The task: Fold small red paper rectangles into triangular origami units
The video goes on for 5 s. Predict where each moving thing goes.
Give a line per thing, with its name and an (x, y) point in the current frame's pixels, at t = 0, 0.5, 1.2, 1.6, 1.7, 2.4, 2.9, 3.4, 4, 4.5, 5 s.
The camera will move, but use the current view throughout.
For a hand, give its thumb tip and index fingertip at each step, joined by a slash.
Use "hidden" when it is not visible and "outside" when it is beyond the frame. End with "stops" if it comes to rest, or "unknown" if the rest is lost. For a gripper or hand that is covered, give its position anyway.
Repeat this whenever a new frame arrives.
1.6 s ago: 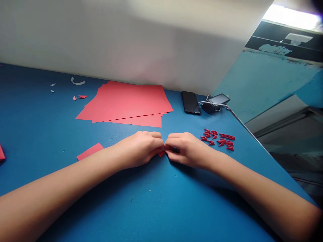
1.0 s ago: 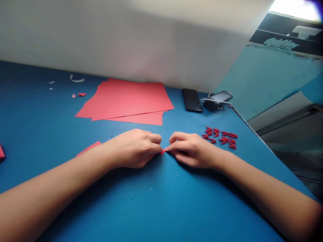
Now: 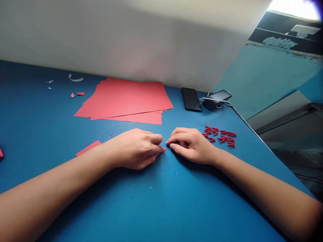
small folded red paper piece: (164, 150) (162, 150) (163, 141) (167, 141) (167, 143) (166, 140) (166, 138) (167, 137) (167, 140) (169, 140) (166, 137)
left hand: (157, 154)/(162, 155) (158, 152)/(162, 155) (166, 138)/(164, 130) (168, 137)/(165, 130) (168, 137)/(165, 130) (170, 139)/(164, 131) (170, 138)/(165, 127) (170, 138)/(162, 125) (170, 139)/(162, 128) (168, 137)/(165, 129) (168, 135)/(163, 126)
right hand: (172, 147)/(166, 147) (169, 150)/(168, 152) (167, 142)/(167, 144) (167, 138)/(170, 146) (168, 137)/(169, 146) (167, 139)/(169, 148) (169, 137)/(170, 145) (169, 135)/(169, 141) (168, 139)/(166, 145) (168, 137)/(172, 145) (167, 139)/(166, 144)

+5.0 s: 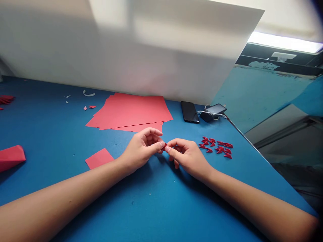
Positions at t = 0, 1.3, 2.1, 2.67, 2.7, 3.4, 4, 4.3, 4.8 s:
small folded red paper piece: (165, 146) (167, 146) (167, 150) (167, 147) (167, 147) (170, 145) (169, 139) (169, 147) (167, 146)
left hand: (167, 144)/(162, 137) (169, 149)/(170, 148) (164, 150)/(164, 157) (165, 153)/(170, 151) (166, 152)/(170, 151) (167, 145)/(168, 143) (170, 144)/(169, 149) (170, 149)/(166, 155) (167, 145)/(167, 149)
right hand: (166, 148)/(165, 153) (168, 145)/(168, 149) (168, 147)/(168, 152) (168, 144)/(166, 148) (168, 144)/(166, 148) (175, 147)/(173, 150) (175, 149)/(171, 145) (170, 144)/(169, 146) (168, 145)/(167, 148)

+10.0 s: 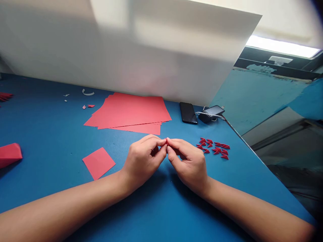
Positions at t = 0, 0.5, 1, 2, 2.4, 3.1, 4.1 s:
right hand: (170, 149)/(163, 142) (170, 145)/(165, 141) (166, 147)/(166, 143) (170, 144)/(167, 148) (168, 145)/(166, 146) (167, 144)/(168, 150) (166, 147)/(168, 150)

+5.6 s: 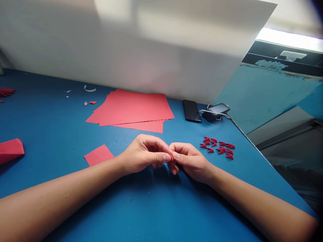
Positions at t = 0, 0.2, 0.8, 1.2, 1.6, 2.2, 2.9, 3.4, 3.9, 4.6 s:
small folded red paper piece: (171, 157) (172, 156) (173, 155) (170, 146) (170, 145) (169, 142) (164, 141) (166, 140) (163, 139) (164, 138)
left hand: (172, 157)/(173, 157) (174, 158)/(176, 155) (173, 155)/(173, 154) (171, 145)/(168, 148) (171, 145)/(165, 150) (169, 142)/(167, 144) (168, 138)/(164, 146) (166, 140)/(166, 143) (167, 137)/(163, 142) (167, 138)/(164, 145)
right hand: (173, 154)/(171, 162) (173, 154)/(170, 162) (173, 154)/(175, 164) (172, 150)/(169, 155) (172, 148)/(172, 156) (170, 145)/(170, 149) (169, 144)/(164, 142) (167, 139)/(164, 142) (164, 140)/(163, 143) (165, 140)/(165, 140)

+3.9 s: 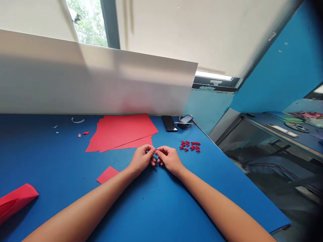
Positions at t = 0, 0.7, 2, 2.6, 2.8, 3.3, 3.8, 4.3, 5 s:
left hand: (158, 149)/(156, 153) (158, 149)/(156, 154) (160, 152)/(157, 155) (160, 152)/(158, 154) (160, 153)/(158, 155) (160, 152)/(158, 152) (158, 150)/(155, 153) (160, 150)/(157, 153) (161, 153)/(156, 163)

